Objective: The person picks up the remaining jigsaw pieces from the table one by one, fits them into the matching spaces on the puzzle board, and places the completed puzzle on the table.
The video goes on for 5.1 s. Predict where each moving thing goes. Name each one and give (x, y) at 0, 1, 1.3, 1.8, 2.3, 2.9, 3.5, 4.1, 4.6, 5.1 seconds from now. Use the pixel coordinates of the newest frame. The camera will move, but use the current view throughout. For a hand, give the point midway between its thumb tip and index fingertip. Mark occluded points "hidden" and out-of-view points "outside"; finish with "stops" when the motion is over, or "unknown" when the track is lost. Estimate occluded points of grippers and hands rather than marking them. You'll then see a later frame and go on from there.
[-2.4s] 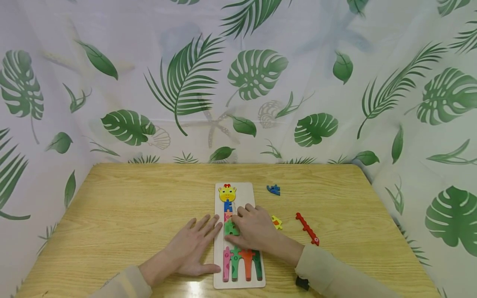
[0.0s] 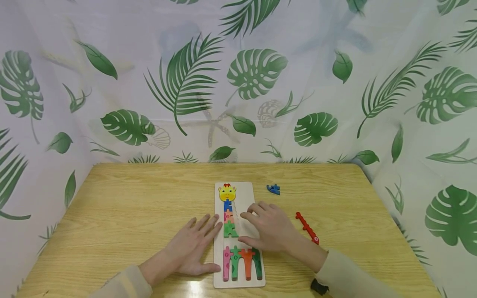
right hand: (247, 221) (269, 212) (273, 209) (280, 198) (289, 194) (295, 200) (301, 207) (300, 212) stops

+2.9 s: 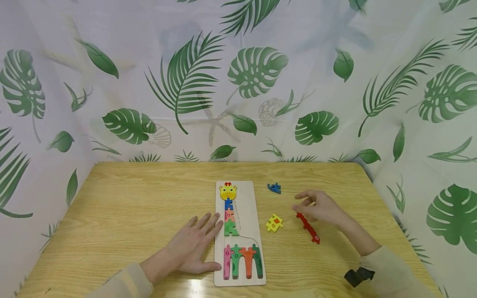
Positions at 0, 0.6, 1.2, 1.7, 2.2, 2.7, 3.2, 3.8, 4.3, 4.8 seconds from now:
long red jigsaw mane piece: (309, 228) (308, 227) (309, 228) (310, 229) (309, 229) (308, 223) (304, 221) (295, 217) (287, 214) (280, 208)
right hand: (296, 199) (301, 206) (301, 211) (301, 212) (301, 212) (300, 208) (296, 207) (288, 202) (281, 198) (275, 193)

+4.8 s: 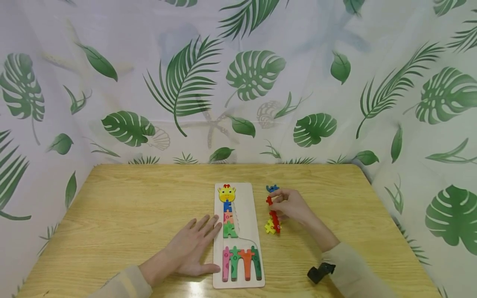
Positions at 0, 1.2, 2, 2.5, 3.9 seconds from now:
long red jigsaw mane piece: (274, 214) (257, 214) (248, 215) (242, 216) (235, 217)
right hand: (273, 197) (259, 196) (250, 198) (246, 200) (240, 200)

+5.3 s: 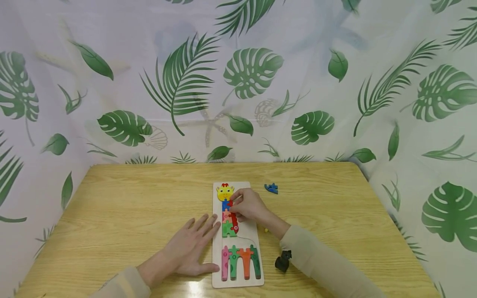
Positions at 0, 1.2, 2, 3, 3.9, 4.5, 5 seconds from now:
right hand: (238, 201) (243, 199) (253, 203) (268, 207) (276, 216) (275, 218) (273, 219)

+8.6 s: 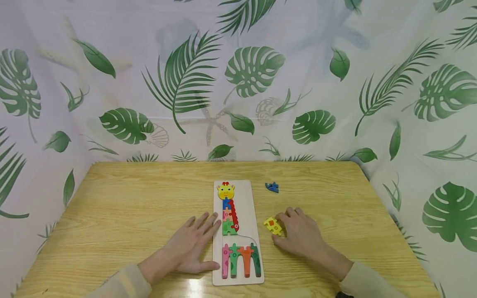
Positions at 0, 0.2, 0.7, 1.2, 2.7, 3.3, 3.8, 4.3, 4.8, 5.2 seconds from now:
yellow jigsaw piece with orange spot: (273, 226) (274, 226) (275, 225) (273, 225) (255, 224) (247, 228) (241, 230) (236, 232) (234, 236) (233, 237)
right hand: (280, 221) (281, 221) (285, 221) (284, 221) (266, 220) (258, 223) (254, 224) (250, 227) (247, 230) (246, 231)

